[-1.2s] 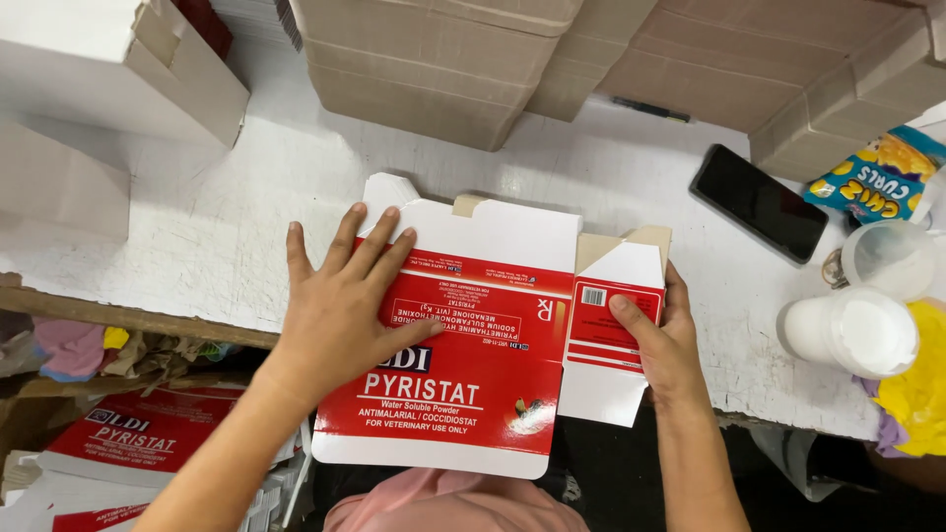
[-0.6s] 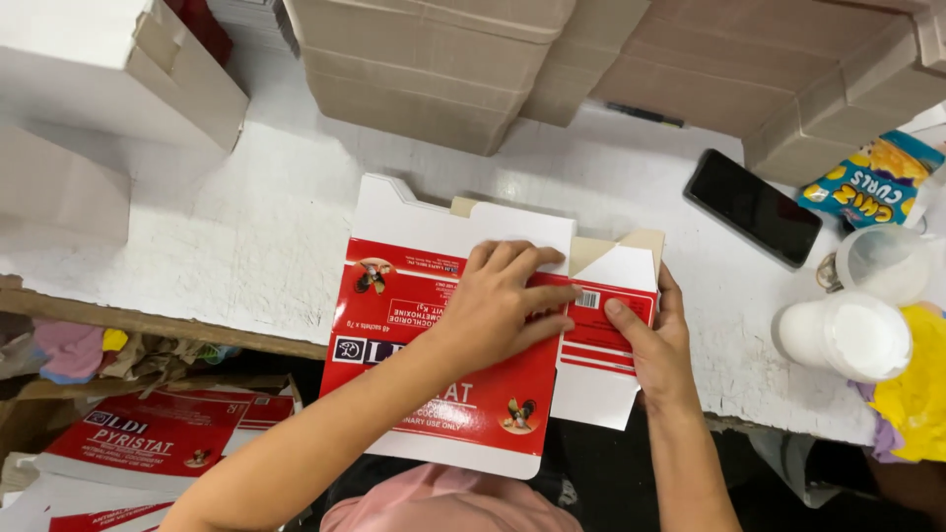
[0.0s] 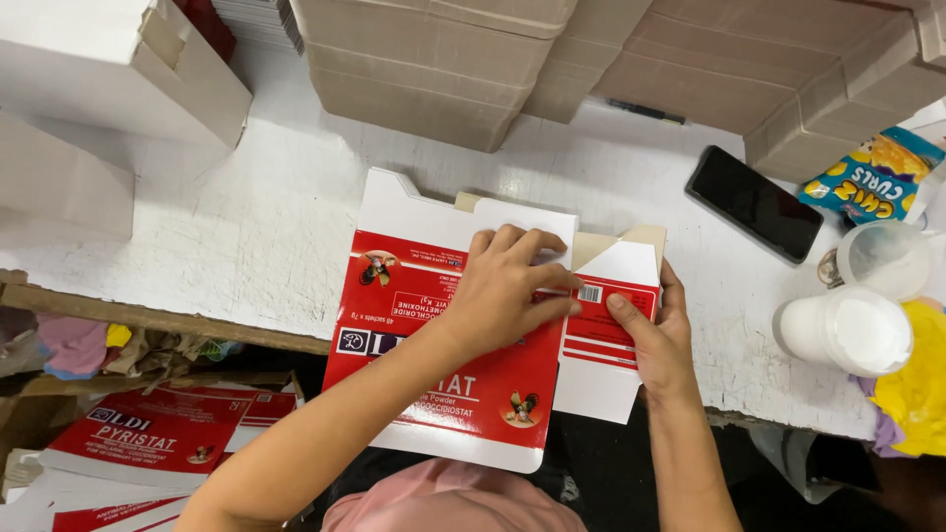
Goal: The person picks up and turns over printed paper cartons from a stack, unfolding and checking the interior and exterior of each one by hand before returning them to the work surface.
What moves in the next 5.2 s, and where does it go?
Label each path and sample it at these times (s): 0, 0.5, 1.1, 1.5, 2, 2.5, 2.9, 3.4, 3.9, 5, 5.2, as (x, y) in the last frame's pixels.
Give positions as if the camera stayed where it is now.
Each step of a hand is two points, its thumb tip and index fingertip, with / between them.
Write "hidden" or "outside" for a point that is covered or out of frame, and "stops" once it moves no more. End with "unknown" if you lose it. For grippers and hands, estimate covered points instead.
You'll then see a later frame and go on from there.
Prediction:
stack of flat red and white Pyristat cartons: (488, 331) (489, 322) (479, 320) (479, 311) (327, 327) (416, 361) (406, 364) (475, 331) (522, 220) (515, 248) (525, 277)
smaller bunch of flat red and white Pyristat cartons: hidden hidden hidden hidden (590, 304) (699, 249) hidden hidden hidden hidden hidden
left hand: (575, 318)/(572, 285) (547, 378)/(569, 276) (390, 305)/(324, 238) (368, 277)/(381, 264) (189, 345)/(216, 329) (311, 346)/(327, 340) (279, 345)/(310, 329) (317, 386)/(313, 332) (352, 295)/(242, 146) (339, 296)/(321, 237) (360, 318)/(334, 247)
right hand: (615, 293)/(650, 256) (615, 291)/(656, 257) (614, 291)/(661, 259) (626, 290)/(662, 259) (685, 298)/(749, 252) (835, 373)/(907, 234) (512, 276)/(566, 207) (633, 312)/(710, 232) (656, 299)/(669, 264) (638, 309)/(667, 261) (621, 339)/(697, 233)

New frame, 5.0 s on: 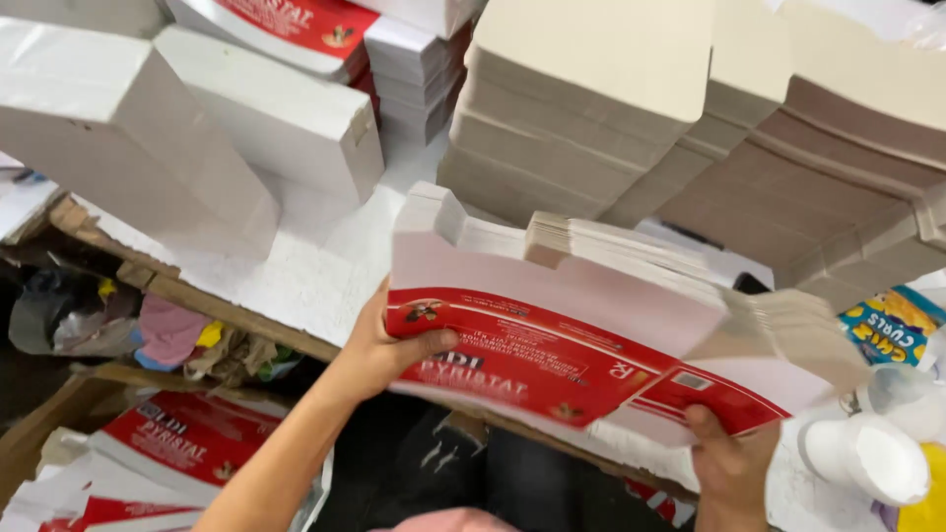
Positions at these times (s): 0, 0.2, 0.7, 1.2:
stack of flat red and white Pyristat cartons: (599, 332) (604, 358) (598, 297) (595, 293)
left hand: (453, 340)/(445, 289) (457, 362)/(449, 299) (431, 332)/(428, 256) (429, 332)/(438, 309)
right hand: (694, 408)/(723, 372) (680, 430)/(755, 353) (685, 410)/(714, 369) (695, 390)/(729, 355)

